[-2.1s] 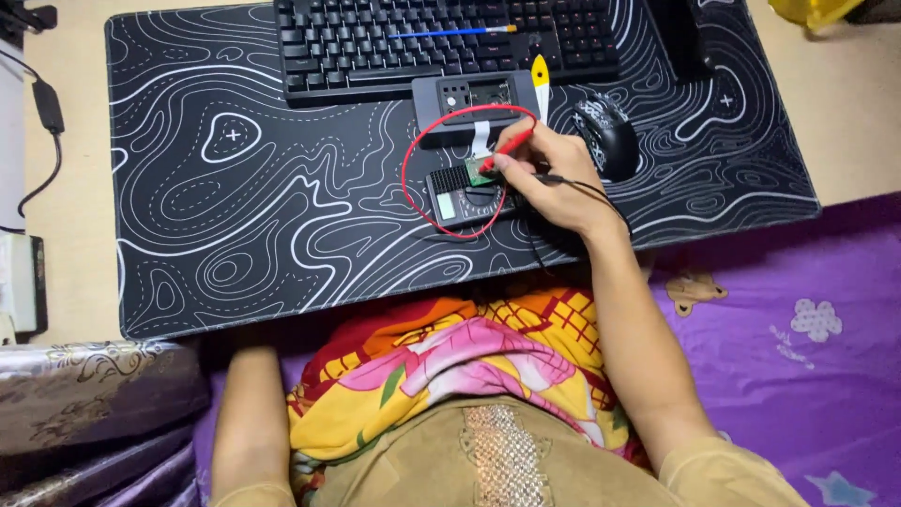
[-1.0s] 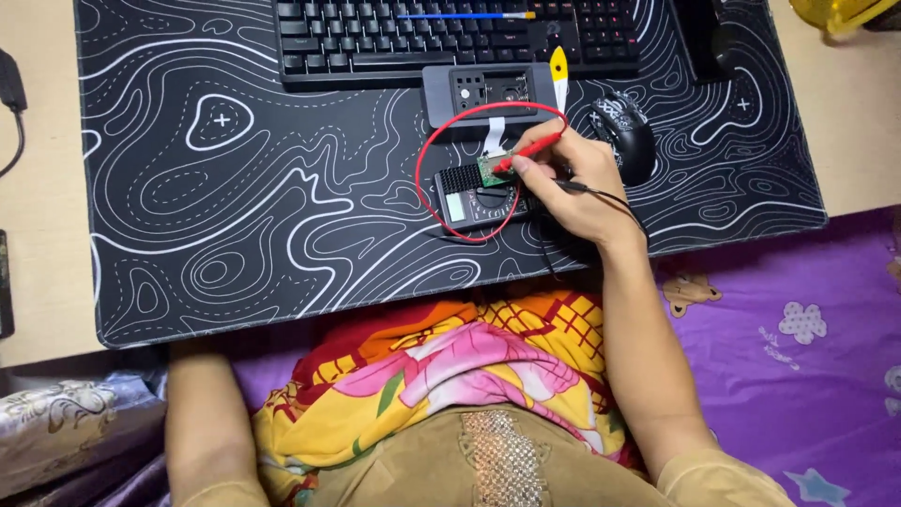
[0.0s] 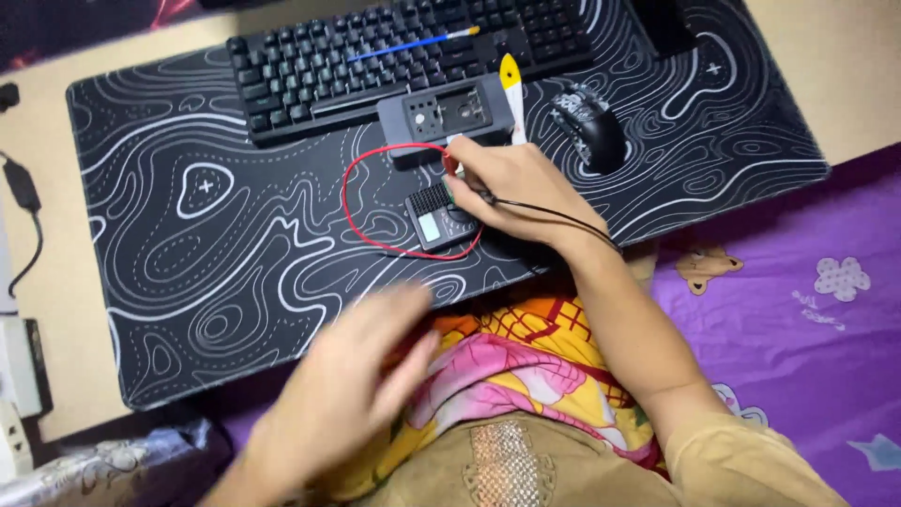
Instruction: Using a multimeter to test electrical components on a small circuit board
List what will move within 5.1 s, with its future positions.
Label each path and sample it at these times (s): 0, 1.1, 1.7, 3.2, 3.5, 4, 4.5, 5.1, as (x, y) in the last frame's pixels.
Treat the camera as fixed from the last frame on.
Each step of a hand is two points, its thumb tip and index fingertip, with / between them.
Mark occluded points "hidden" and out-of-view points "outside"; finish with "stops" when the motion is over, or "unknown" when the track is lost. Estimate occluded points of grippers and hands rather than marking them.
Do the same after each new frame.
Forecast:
red multimeter probe: (449, 163) (423, 186) (420, 185) (418, 176) (420, 179) (432, 189) (429, 185) (425, 186)
black multimeter probe: (477, 187) (537, 186) (534, 183) (517, 174) (518, 170) (519, 170) (546, 159) (526, 171)
small green circuit board: (450, 186) (467, 180) (468, 186) (469, 177) stops
left hand: (432, 350)/(431, 296) (449, 190)/(458, 184) (448, 194)/(455, 185) (448, 169)/(447, 175) (449, 173)/(450, 169) (460, 186)/(463, 176) (457, 182)/(460, 173) (452, 181)/(455, 176)
right hand: (452, 182)/(464, 173) (479, 179)/(478, 171) (497, 164)/(486, 167) (475, 184)/(472, 144) (475, 186)/(476, 142) (475, 189)/(477, 143) (519, 150)/(502, 141) (497, 171)/(493, 164)

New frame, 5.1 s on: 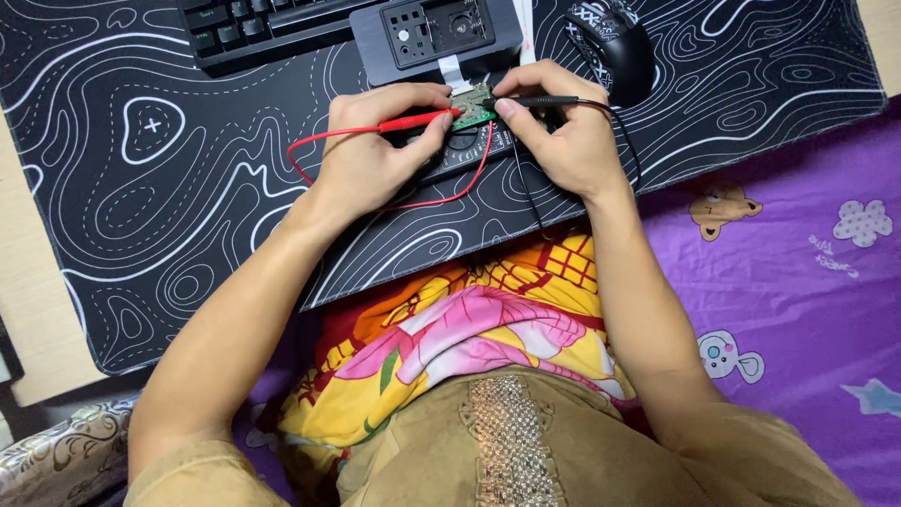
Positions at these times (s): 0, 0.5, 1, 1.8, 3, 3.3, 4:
red multimeter probe: (415, 121) (416, 119) (417, 118) (420, 130) (420, 143) (416, 138) (411, 137)

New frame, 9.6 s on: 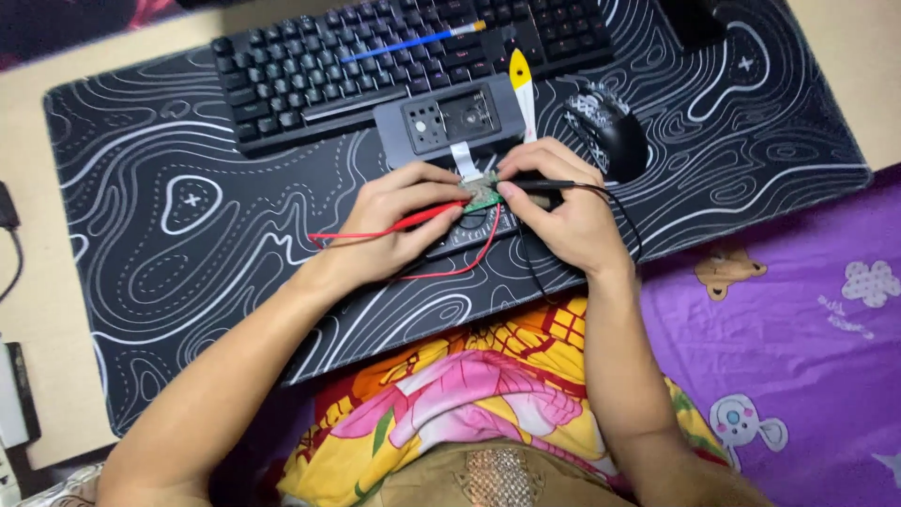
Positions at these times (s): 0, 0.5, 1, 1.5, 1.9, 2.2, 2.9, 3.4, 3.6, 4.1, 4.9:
red multimeter probe: (427, 215) (428, 210) (426, 210) (429, 205) (427, 208) (426, 214) (426, 214) (428, 223) (427, 235) (424, 254) (404, 284)
black multimeter probe: (538, 184) (538, 191) (539, 190) (532, 179) (523, 166) (540, 185) (545, 182) (543, 191) (545, 198) (543, 211) (526, 209)
small green circuit board: (481, 193) (479, 187) (479, 186) (479, 190) (478, 192) (483, 200) (483, 202) (484, 206) (483, 217) (478, 230) (454, 259)
left hand: (460, 210)/(470, 200) (457, 201)/(471, 192) (455, 201)/(470, 192) (457, 203)/(467, 195) (456, 203)/(459, 200) (460, 207)/(466, 201) (459, 211)/(465, 200) (461, 216)/(467, 205) (460, 226)/(465, 222) (458, 244)/(465, 237) (433, 273)/(440, 267)
right hand: (500, 182)/(498, 176) (502, 183)/(496, 176) (502, 181)/(499, 176) (496, 178)/(493, 173) (493, 173)/(490, 173) (505, 185)/(500, 185) (502, 188)/(499, 185) (501, 194)/(498, 192) (503, 201)/(501, 202) (501, 213)/(498, 213) (486, 210)/(478, 205)

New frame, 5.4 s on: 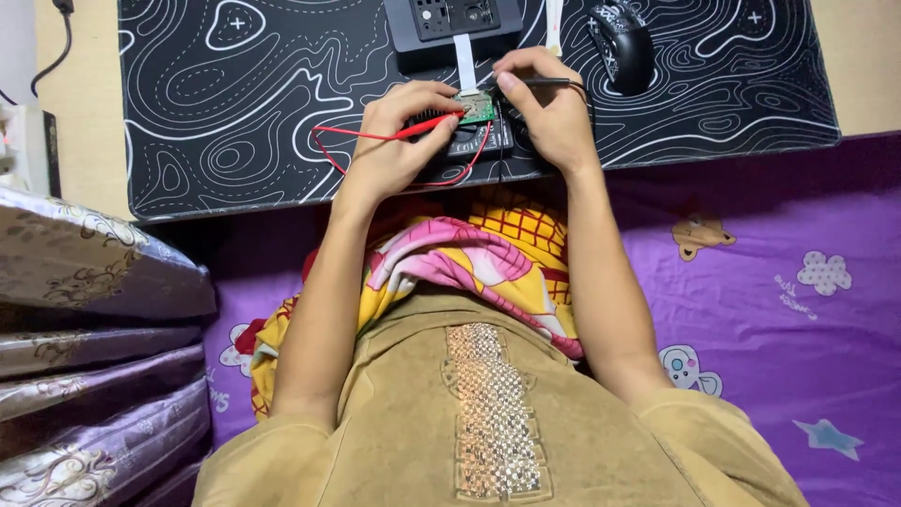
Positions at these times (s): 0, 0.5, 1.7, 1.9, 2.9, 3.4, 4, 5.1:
red multimeter probe: (425, 125) (427, 126) (426, 121) (425, 123) (425, 121) (427, 123) (425, 124) (436, 105)
black multimeter probe: (541, 82) (534, 93) (530, 96) (529, 96) (531, 95) (533, 96) (530, 105) (538, 116)
small green circuit board: (477, 108) (477, 109) (476, 106) (476, 107) (477, 105) (478, 106) (475, 106) (486, 88)
left hand: (455, 117)/(462, 114) (458, 117)/(465, 111) (457, 113)/(466, 105) (457, 115)/(466, 107) (456, 115)/(467, 105) (458, 114)/(467, 107) (457, 114)/(466, 106) (465, 98)/(476, 92)
right hand: (502, 75)/(497, 72) (497, 92)/(492, 90) (493, 96)/(488, 91) (492, 96)/(487, 91) (495, 94)/(490, 89) (498, 94)/(491, 90) (494, 100)/(491, 96) (515, 92)/(507, 73)

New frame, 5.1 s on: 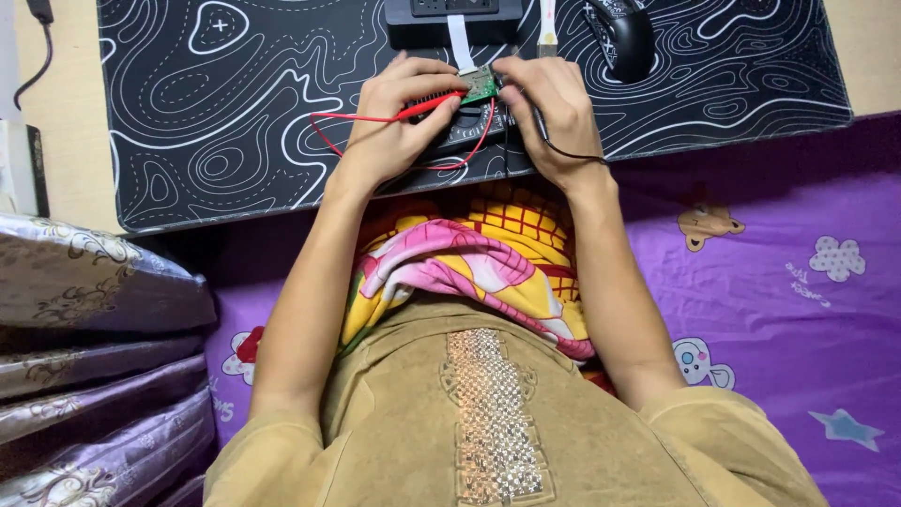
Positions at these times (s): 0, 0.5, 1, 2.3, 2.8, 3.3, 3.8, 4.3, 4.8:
red multimeter probe: (427, 106) (431, 70) (432, 70) (428, 79) (428, 76) (425, 77) (424, 86) (428, 94) (424, 108)
black multimeter probe: (532, 113) (505, 91) (518, 87) (529, 39) (533, 44) (532, 41) (531, 49) (533, 59) (535, 73)
small green circuit board: (477, 86) (474, 66) (478, 59) (477, 63) (478, 60) (477, 61) (478, 74) (481, 80) (478, 91)
black multimeter: (469, 124) (468, 99) (465, 110) stops
left hand: (456, 97)/(467, 90) (460, 64)/(470, 61) (461, 63)/(471, 61) (458, 71)/(468, 68) (458, 69)/(469, 55) (458, 72)/(469, 56) (455, 82)/(466, 68) (458, 90)/(469, 78) (455, 101)/(466, 89)
right hand: (507, 89)/(498, 69) (458, 109)/(475, 50) (493, 69)/(488, 42) (496, 45)/(497, 48) (495, 44)/(492, 41) (497, 42)/(491, 38) (497, 48)/(492, 45) (497, 59)/(492, 55) (497, 73)/(492, 67)

